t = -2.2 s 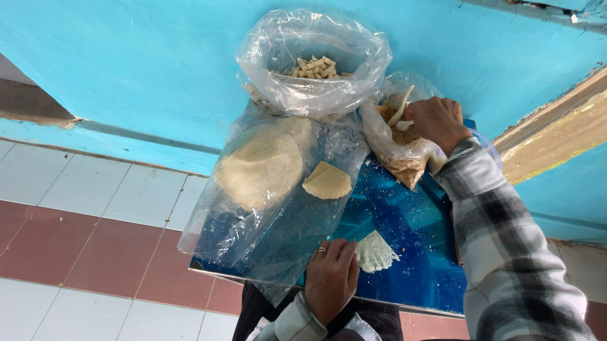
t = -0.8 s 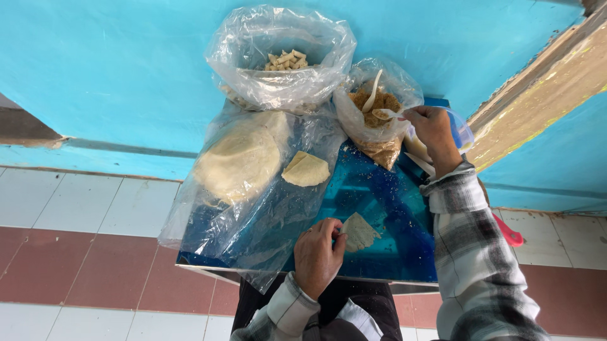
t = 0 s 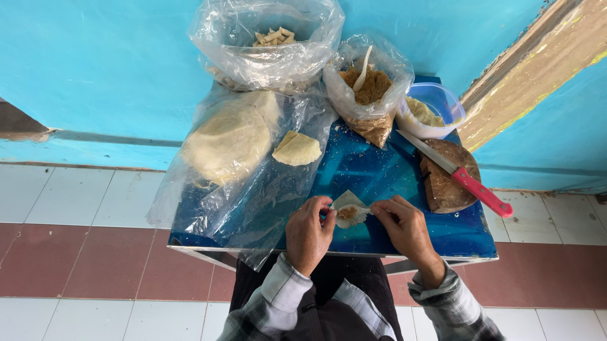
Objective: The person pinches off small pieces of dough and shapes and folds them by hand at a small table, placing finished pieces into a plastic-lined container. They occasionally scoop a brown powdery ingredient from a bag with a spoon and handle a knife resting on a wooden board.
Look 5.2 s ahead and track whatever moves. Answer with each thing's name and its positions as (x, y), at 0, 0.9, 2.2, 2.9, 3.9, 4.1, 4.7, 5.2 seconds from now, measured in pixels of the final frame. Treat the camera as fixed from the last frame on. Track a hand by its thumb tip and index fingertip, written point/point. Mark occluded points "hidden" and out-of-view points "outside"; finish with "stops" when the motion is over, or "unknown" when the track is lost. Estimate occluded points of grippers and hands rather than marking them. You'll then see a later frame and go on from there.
small metal spoon: (358, 210) (362, 212) (382, 93) stops
left hand: (334, 212)/(329, 201) (333, 213)/(328, 201) (340, 219)/(338, 205) (337, 227)/(343, 214) (341, 227)/(345, 214) (341, 226)/(345, 212) (342, 227)/(346, 213) (343, 214)/(343, 209)
right hand: (377, 210)/(375, 206) (385, 220)/(380, 211) (365, 215)/(372, 209) (363, 223)/(370, 206) (367, 212)/(372, 208) (372, 213)/(378, 210) (362, 215)/(373, 204) (356, 226)/(357, 208)

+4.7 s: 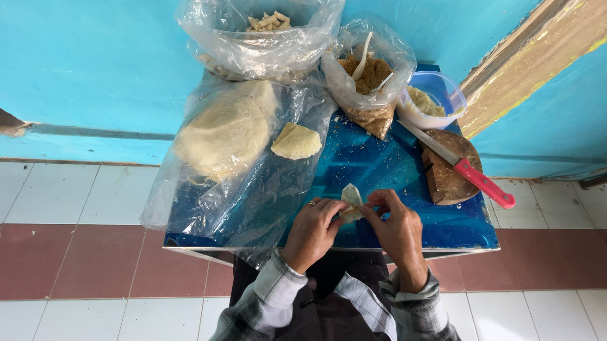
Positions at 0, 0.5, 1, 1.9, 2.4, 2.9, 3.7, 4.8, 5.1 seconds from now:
thin dough wrapper: (351, 204) (350, 199) (346, 195) (347, 195) (347, 192) (346, 193) (347, 192) (347, 185) (347, 164)
left hand: (342, 220)/(346, 206) (343, 207)/(342, 202) (343, 195)/(339, 186) (344, 205)/(345, 201) (342, 194)/(340, 192) (343, 199)/(341, 198) (339, 193)/(339, 194) (340, 183)/(343, 177) (326, 171)/(335, 165)
right hand: (362, 208)/(372, 196) (356, 219)/(357, 201) (351, 200)/(351, 193) (354, 204)/(352, 196) (350, 207)/(351, 199) (351, 197)/(355, 186) (351, 194)/(355, 186) (354, 201)/(350, 185) (348, 174)/(347, 157)

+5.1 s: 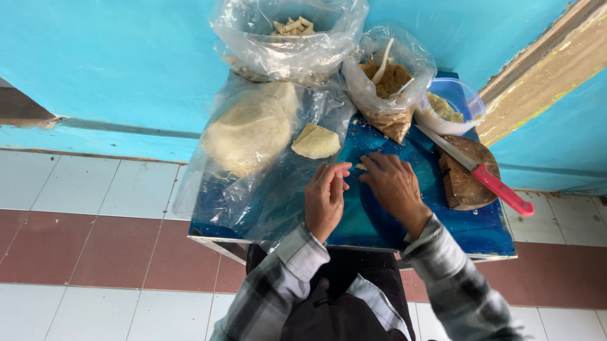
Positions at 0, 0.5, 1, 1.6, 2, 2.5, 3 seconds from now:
thin dough wrapper: (316, 141) (316, 141) (314, 141) (322, 136) (370, 143) (387, 191) (372, 195)
left hand: (342, 172)/(351, 167) (356, 183)/(364, 179) (287, 168)/(288, 161) (321, 161)/(317, 144) (341, 167)/(332, 147) (365, 198)/(355, 180) (361, 206)/(367, 196)
right hand: (363, 176)/(363, 159) (355, 28)/outside (322, 160)/(322, 141) (333, 137)/(332, 131) (390, 137)/(376, 137) (398, 193)/(396, 185) (379, 215)/(382, 204)

